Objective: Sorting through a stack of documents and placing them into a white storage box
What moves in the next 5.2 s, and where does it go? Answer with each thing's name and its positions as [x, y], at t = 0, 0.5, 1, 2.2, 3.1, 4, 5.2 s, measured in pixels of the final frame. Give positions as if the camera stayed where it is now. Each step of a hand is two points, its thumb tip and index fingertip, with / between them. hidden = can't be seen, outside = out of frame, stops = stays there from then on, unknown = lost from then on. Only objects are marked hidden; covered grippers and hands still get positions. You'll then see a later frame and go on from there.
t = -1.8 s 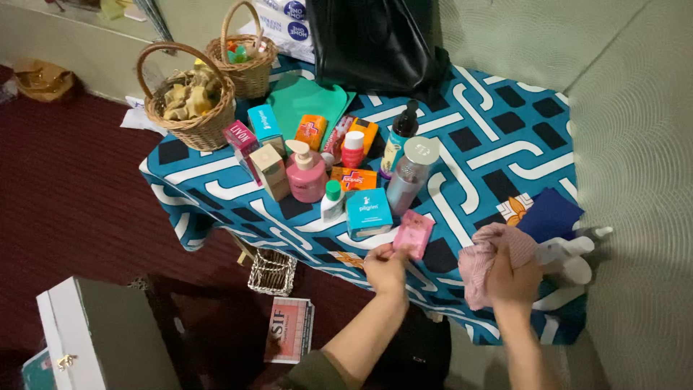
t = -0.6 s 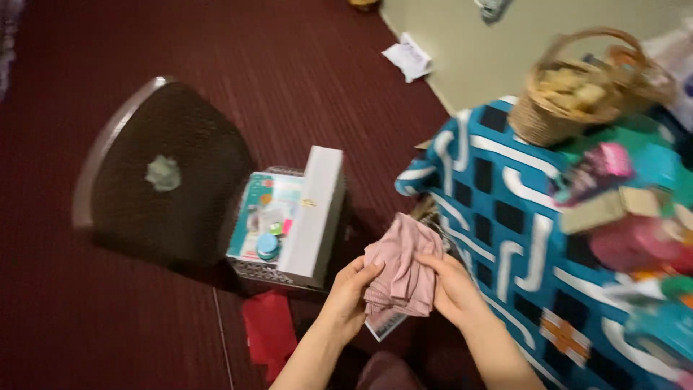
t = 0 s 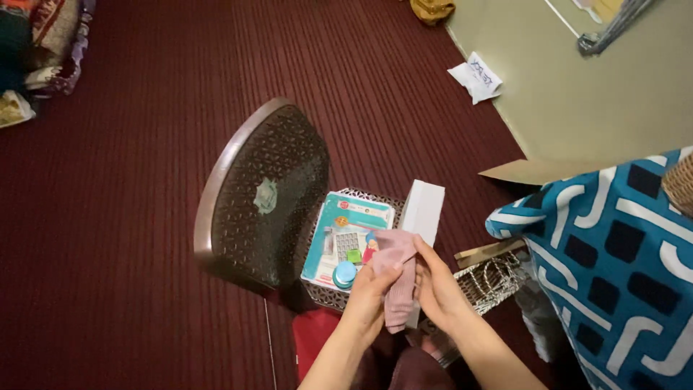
pink ribbed cloth: [396, 273] [374, 278] [363, 243] [366, 247] [361, 231] [428, 284] [372, 235]
small light blue jar: [345, 272] [345, 272] [345, 272] [345, 272] [345, 272] [345, 272] [400, 264]
left hand: [401, 266]/[405, 252] [369, 252]/[379, 243] [348, 196]/[355, 201] [335, 234]/[344, 246] [345, 225]/[355, 237] [405, 305]/[394, 291] [376, 256]/[375, 245]
right hand: [417, 239]/[396, 243] [380, 241]/[365, 259] [391, 253]/[377, 244] [390, 218]/[391, 214] [349, 266]/[340, 256] [441, 275]/[433, 275] [374, 257]/[368, 236]

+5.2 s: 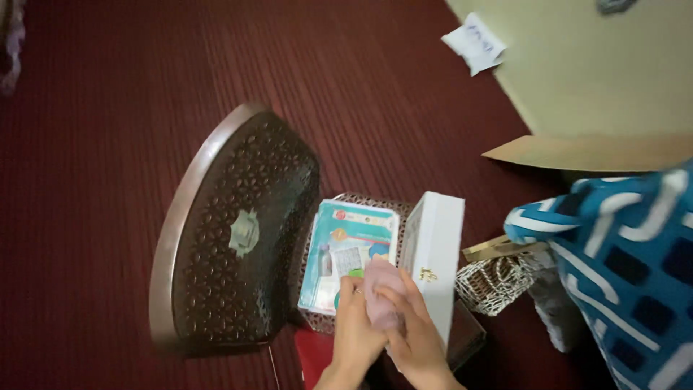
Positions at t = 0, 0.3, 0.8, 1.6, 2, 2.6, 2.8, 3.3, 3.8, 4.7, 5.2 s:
pink ribbed cloth: [383, 290] [480, 298] outside outside outside outside outside [429, 276] [419, 268] [569, 317] outside
small light blue jar: [426, 327] [453, 335] outside outside outside outside stops
small light blue jar: [373, 311] [373, 311] [373, 311] [373, 311] [373, 311] [373, 311] [373, 311] [373, 311] [378, 303] [585, 389] outside
left hand: [391, 315]/[387, 299] [479, 374]/[466, 305] outside outside outside outside outside/[393, 368] [359, 329]/[352, 310] [376, 304]/[372, 293] outside/[575, 341] outside
right hand: [389, 322]/[379, 292] [472, 295]/[464, 301] outside outside outside outside [651, 389]/[604, 361] [431, 261]/[431, 250] [418, 263]/[417, 261] [566, 319]/[528, 324] outside

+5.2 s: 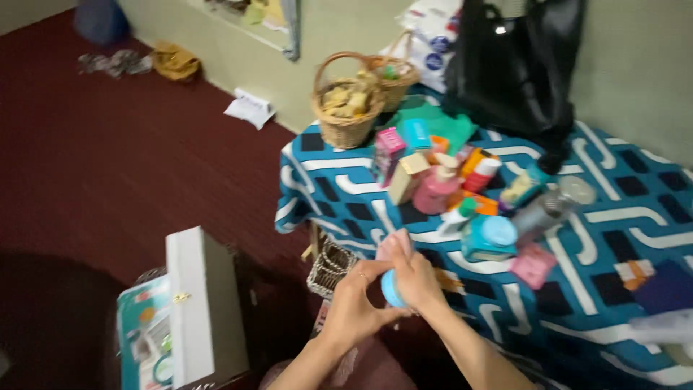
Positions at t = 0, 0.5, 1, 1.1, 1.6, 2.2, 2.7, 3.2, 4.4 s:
pink ribbed cloth: [395, 247] [516, 311] [522, 316] [520, 315] [404, 305] [220, 308] [179, 299] [176, 300] [344, 273]
small light blue jar: [394, 288] [508, 228] [504, 226] [502, 226] [505, 232] stops
round teal cream jar: [163, 370] [163, 370] [163, 370] [163, 370] [163, 370] [163, 370] [163, 370] [164, 364] [332, 303]
left hand: [411, 312]/[396, 267] [523, 247]/[490, 217] [514, 244]/[484, 215] [511, 245]/[476, 216] [366, 246]/[352, 219] outside [184, 383]/[161, 377] [185, 359]/[152, 363] [356, 325]/[329, 275]
right hand: [393, 241]/[393, 259] [540, 273]/[522, 296] [546, 283]/[523, 301] [542, 281]/[515, 295] [401, 271]/[393, 304] [203, 302]/[222, 308] [186, 326]/[171, 317] [187, 324]/[167, 314] [319, 258]/[325, 272]

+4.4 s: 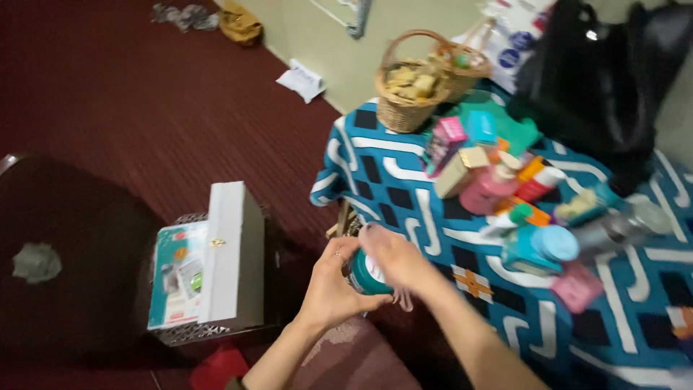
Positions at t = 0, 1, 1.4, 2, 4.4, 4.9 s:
pink ribbed cloth: [383, 247] [498, 313] [502, 311] [615, 335] [214, 301] [237, 265]
round teal cream jar: [371, 271] [474, 303] [479, 317] hidden hidden hidden
red Pond's box: hidden hidden hidden hidden [219, 268] [166, 243]
left hand: [390, 297]/[371, 244] [487, 350]/[495, 279] [502, 311]/[488, 289] [539, 297]/[545, 291] [228, 270]/[229, 263] [181, 262]/[169, 247]
right hand: [363, 227]/[363, 244] [477, 280]/[464, 277] [498, 303]/[510, 287] [585, 318]/[629, 308] [212, 299]/[208, 305] [235, 250]/[245, 242]

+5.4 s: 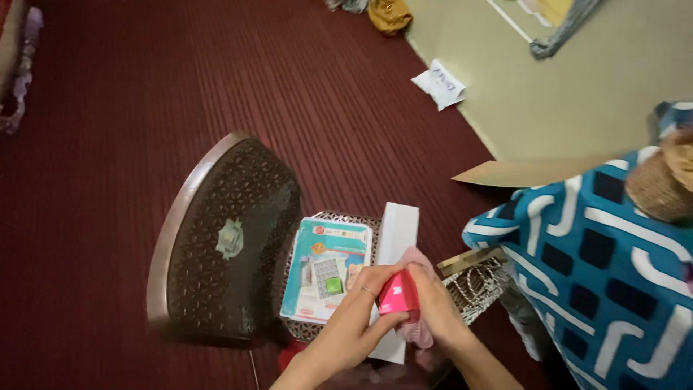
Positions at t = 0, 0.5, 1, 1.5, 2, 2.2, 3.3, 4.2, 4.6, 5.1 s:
pink ribbed cloth: [418, 290] [544, 323] outside outside outside outside outside [547, 350] [385, 282] [383, 277]
red Pond's box: [397, 295] [514, 343] outside outside outside outside outside hidden hidden hidden
left hand: [409, 316]/[407, 267] [493, 311]/[520, 314] [629, 380]/outside outside outside outside outside [366, 376]/[361, 356] [327, 328]/[324, 316] [343, 294]/[338, 283]
right hand: [415, 265]/[397, 278] [550, 329]/[529, 301] outside outside outside outside outside [565, 329]/[529, 325] [388, 270]/[385, 273] [390, 263]/[387, 261]

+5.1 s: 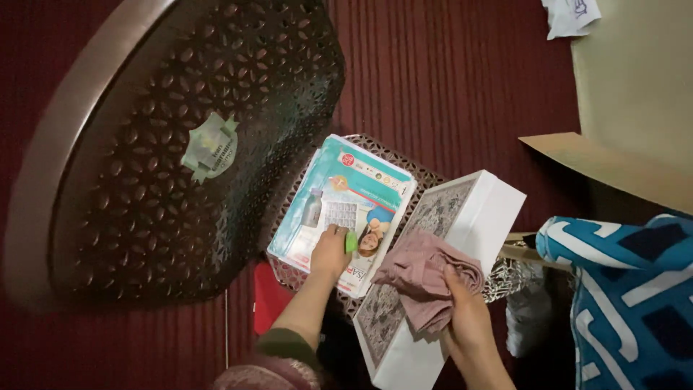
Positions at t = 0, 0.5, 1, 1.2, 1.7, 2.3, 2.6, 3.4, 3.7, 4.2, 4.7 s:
pink ribbed cloth: [427, 277] [462, 372] outside outside outside outside outside outside outside [405, 258] [397, 263]
small green box: [351, 242] outside outside outside outside outside outside outside hidden hidden hidden
left hand: [349, 250]/[346, 232] [427, 389]/[444, 343] outside outside outside outside outside outside outside [300, 260]/[296, 250] [322, 225]/[306, 220]
right hand: [449, 267]/[439, 254] outside/[445, 330] outside outside outside outside outside outside outside [416, 277]/[407, 233] [408, 288]/[389, 248]

